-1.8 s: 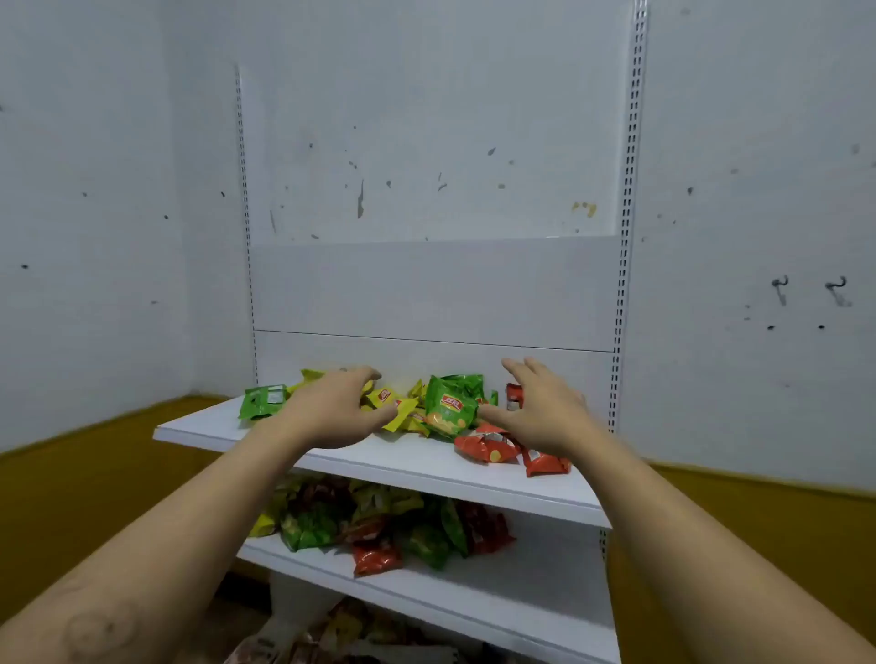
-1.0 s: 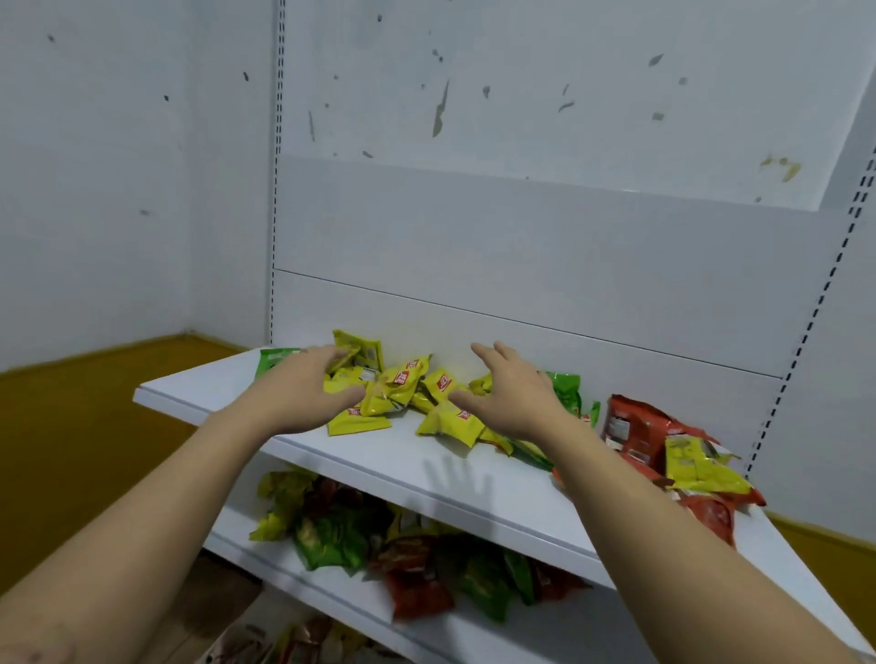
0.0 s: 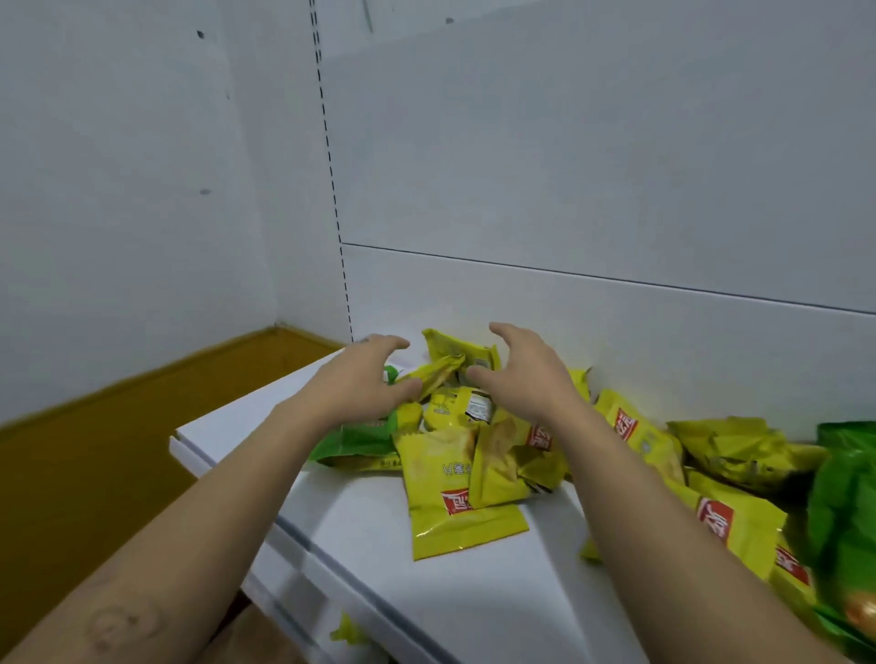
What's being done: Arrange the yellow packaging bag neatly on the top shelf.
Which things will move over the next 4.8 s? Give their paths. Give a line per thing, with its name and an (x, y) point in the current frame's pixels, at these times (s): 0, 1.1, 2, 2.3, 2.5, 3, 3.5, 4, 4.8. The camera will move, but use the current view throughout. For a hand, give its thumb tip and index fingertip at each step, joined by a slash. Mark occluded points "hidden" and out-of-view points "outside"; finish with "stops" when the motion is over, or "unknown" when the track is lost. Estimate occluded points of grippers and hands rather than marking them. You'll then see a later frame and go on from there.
yellow chip bag: (431, 374) (393, 310) (385, 331) (387, 338) (382, 334) (386, 307) stops
yellow chip bag: (463, 352) (463, 352) (463, 352) (463, 352) (463, 352) (414, 374) (401, 327) (366, 312) (339, 309)
left hand: (422, 376)/(409, 335) (377, 287)/(386, 293) (355, 330)/(349, 311) (363, 355)/(357, 328) (357, 340)/(355, 322) (372, 358)/(378, 352) (350, 319)/(368, 306) (329, 298)/(340, 298) (318, 308)/(329, 298)
right hand: (468, 367)/(491, 319) (402, 334)/(395, 321) (387, 328)/(390, 329) (387, 333)/(392, 344) (387, 312)/(394, 319) (424, 370)/(407, 350) (413, 303)/(409, 308) (388, 311)/(396, 322) (343, 290)/(351, 294)

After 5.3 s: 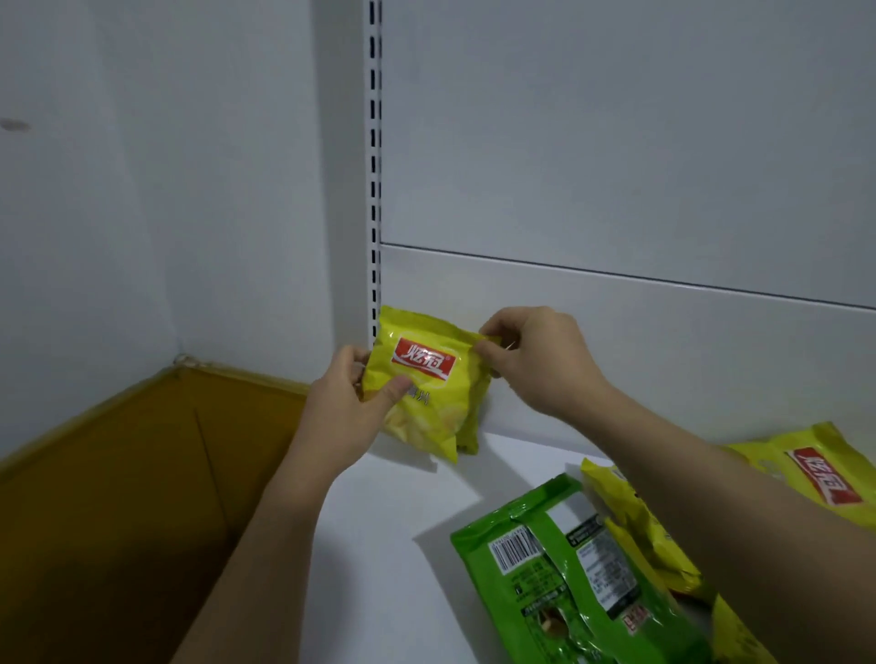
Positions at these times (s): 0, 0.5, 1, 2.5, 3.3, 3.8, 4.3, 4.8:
yellow chip bag: (427, 383) (434, 407) (464, 371) stops
yellow chip bag: (808, 472) (808, 472) hidden outside (557, 277) (408, 370) (419, 433) (453, 442)
left hand: (414, 378)/(388, 366) (421, 398)/(383, 373) (561, 425)/(546, 394) outside (537, 382)/(508, 377) (346, 406)/(339, 417) (424, 440)/(367, 389) (449, 369)/(408, 323)
right hand: (480, 343)/(477, 345) (486, 360)/(493, 343) (645, 446)/(640, 415) outside (670, 212)/(659, 246) (481, 322)/(477, 334) (448, 357)/(459, 359) (602, 371)/(610, 350)

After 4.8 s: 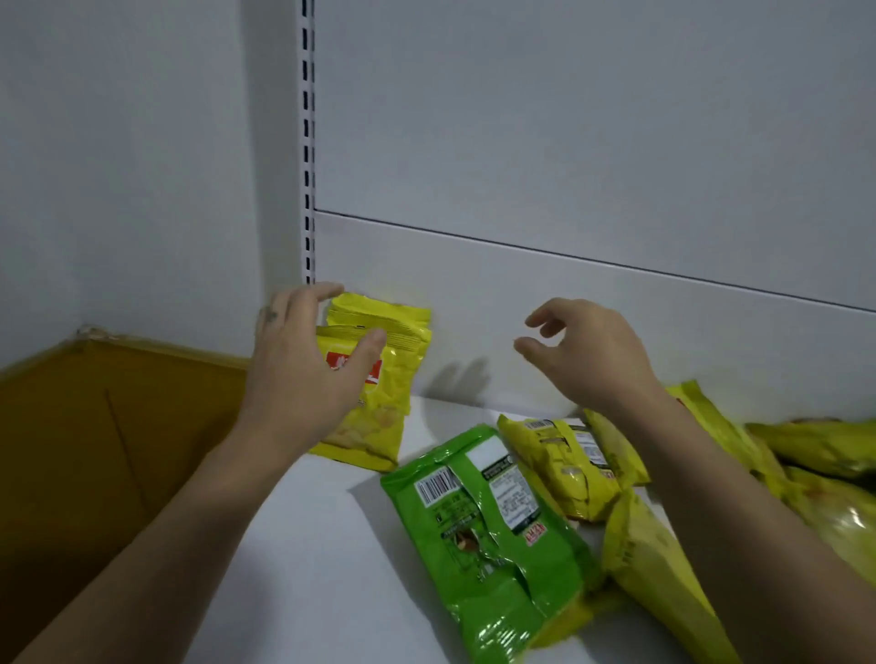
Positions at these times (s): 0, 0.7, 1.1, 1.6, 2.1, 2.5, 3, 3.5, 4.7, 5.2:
yellow chip bag: (712, 431) (643, 432) (632, 416) (588, 398) (496, 348) (452, 367) (450, 369) (433, 371) stops
yellow chip bag: (564, 463) (564, 463) (564, 463) (564, 463) (564, 463) (564, 463) (560, 464) (586, 472) (652, 410) (606, 403)
left hand: (381, 330)/(341, 288) (678, 469)/(653, 407) (693, 458)/(660, 357) (667, 339)/(675, 341) (526, 304)/(524, 300) (480, 315)/(476, 310) (475, 320)/(479, 305) (604, 493)/(590, 446) (620, 359)/(630, 369) (576, 323)/(581, 334)
right hand: (518, 334)/(526, 317) (713, 434)/(737, 408) (731, 412)/(750, 371) (697, 371)/(723, 335) (558, 359)/(562, 345) (545, 425)/(541, 395) (568, 463)/(557, 411) (625, 470)/(612, 422) (699, 436)/(702, 410) (644, 433)/(644, 410)

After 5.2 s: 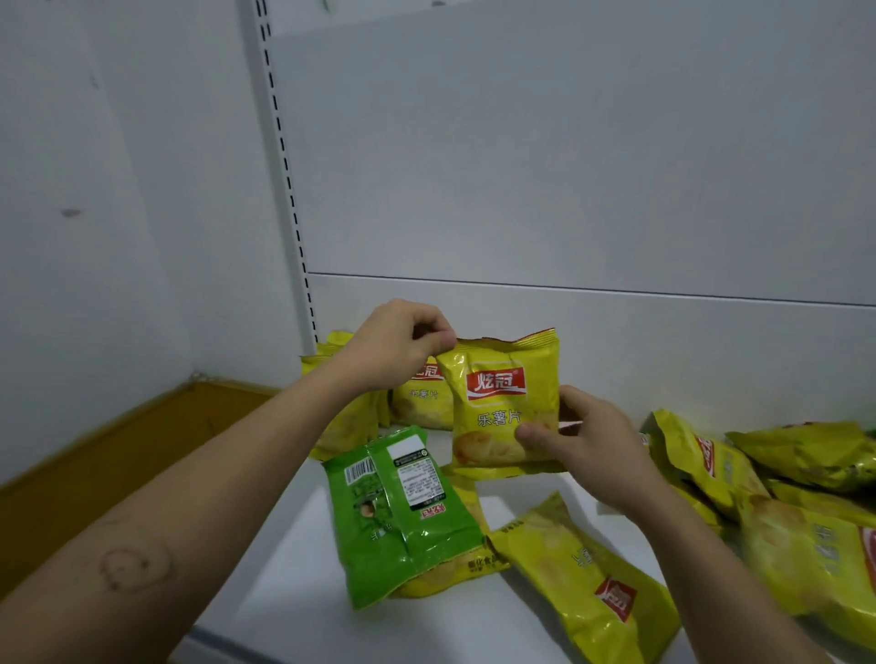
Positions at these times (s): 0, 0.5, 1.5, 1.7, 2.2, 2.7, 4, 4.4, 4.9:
yellow chip bag: (504, 404) (453, 369) (411, 369) stops
yellow chip bag: (586, 578) (586, 578) (586, 578) (586, 578) (612, 599) (610, 567) (428, 373) (411, 410) (409, 406)
green chip bag: (400, 509) (400, 509) (400, 509) (400, 509) (400, 509) (400, 509) (402, 511) (409, 540) (408, 541)
left hand: (453, 336)/(454, 344) (395, 321)/(397, 310) (414, 400)/(419, 384) (462, 438)/(472, 412) (592, 580)/(569, 544) (612, 565)/(564, 441) (378, 454)/(374, 428) (374, 458)/(376, 448) (387, 453)/(386, 443)
right hand: (518, 425)/(522, 406) (471, 389)/(475, 378) (464, 422)/(487, 400) (506, 461)/(519, 434) (588, 538)/(591, 501) (604, 532)/(604, 479) (443, 347)/(451, 343) (412, 378)/(420, 368) (426, 363)/(450, 347)

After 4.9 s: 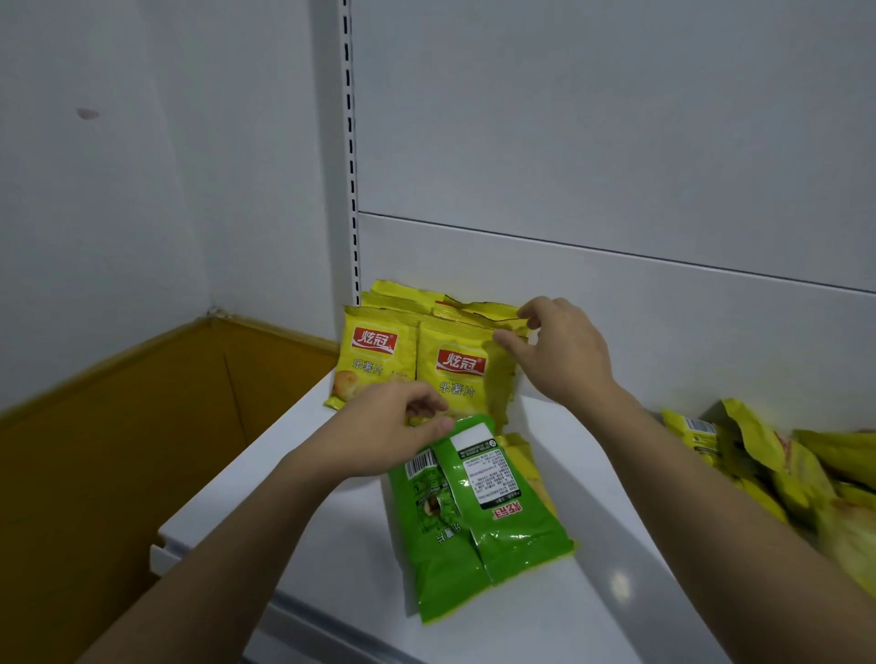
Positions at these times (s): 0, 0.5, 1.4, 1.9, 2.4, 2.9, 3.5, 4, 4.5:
yellow chip bag: (527, 472) (531, 471) (712, 416) (631, 383) (614, 357) (561, 367) (586, 372) stops
green chip bag: (475, 513) (479, 516) (582, 558) stops
left hand: (456, 420)/(450, 408) (489, 454)/(481, 423) (644, 426)/(614, 403) (575, 403)/(578, 376) (536, 392)/(528, 359) (503, 385)/(499, 374) (603, 415)/(599, 393) (566, 394)/(565, 391) (530, 382)/(527, 373)
right hand: (496, 327)/(519, 311) (508, 477)/(527, 464) (712, 411)/(710, 393) (681, 337)/(667, 349) (690, 312)/(685, 325) (604, 328)/(610, 326) (727, 426)/(729, 406) (592, 390)/(640, 385) (594, 389)/(610, 375)

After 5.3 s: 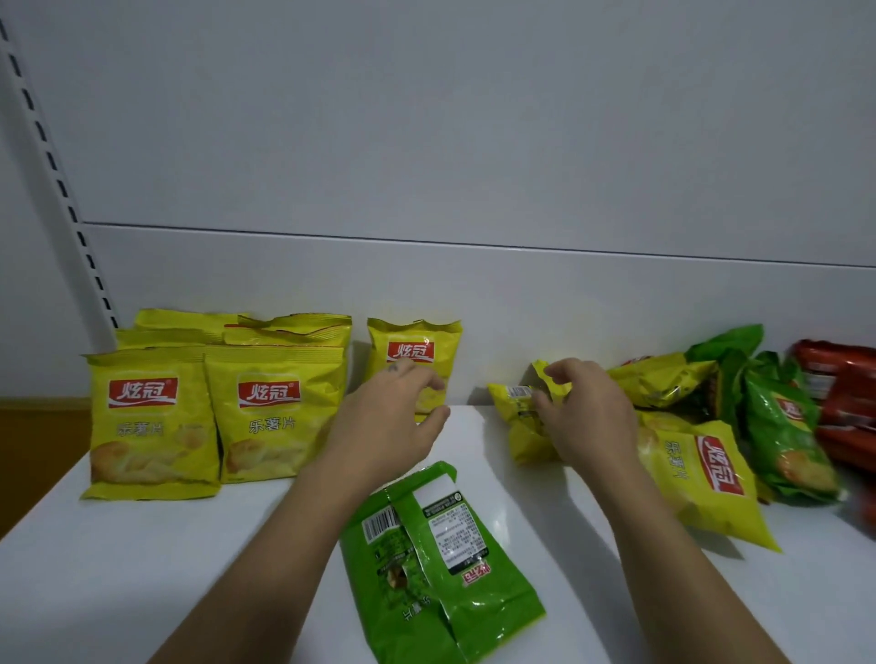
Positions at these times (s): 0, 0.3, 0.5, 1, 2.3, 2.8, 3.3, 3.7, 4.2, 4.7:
yellow chip bag: (554, 383) (564, 388) (568, 384) (476, 347) (435, 386) (478, 335) (403, 376) (393, 376) stops
left hand: (450, 403)/(447, 382) (460, 413)/(455, 390) (452, 419)/(451, 399) (411, 351)/(442, 371) (409, 392)/(406, 382) (351, 343)/(344, 328) (431, 413)/(419, 365) (424, 417)/(410, 367) (431, 416)/(419, 370) (458, 429)/(455, 400)
right hand: (539, 385)/(548, 367) (570, 409)/(577, 384) (600, 371)/(595, 357) (531, 347)/(530, 337) (496, 371)/(493, 346) (491, 386)/(494, 381) (427, 411)/(465, 368) (417, 379)/(421, 352) (481, 400)/(504, 368) (505, 448)/(506, 410)

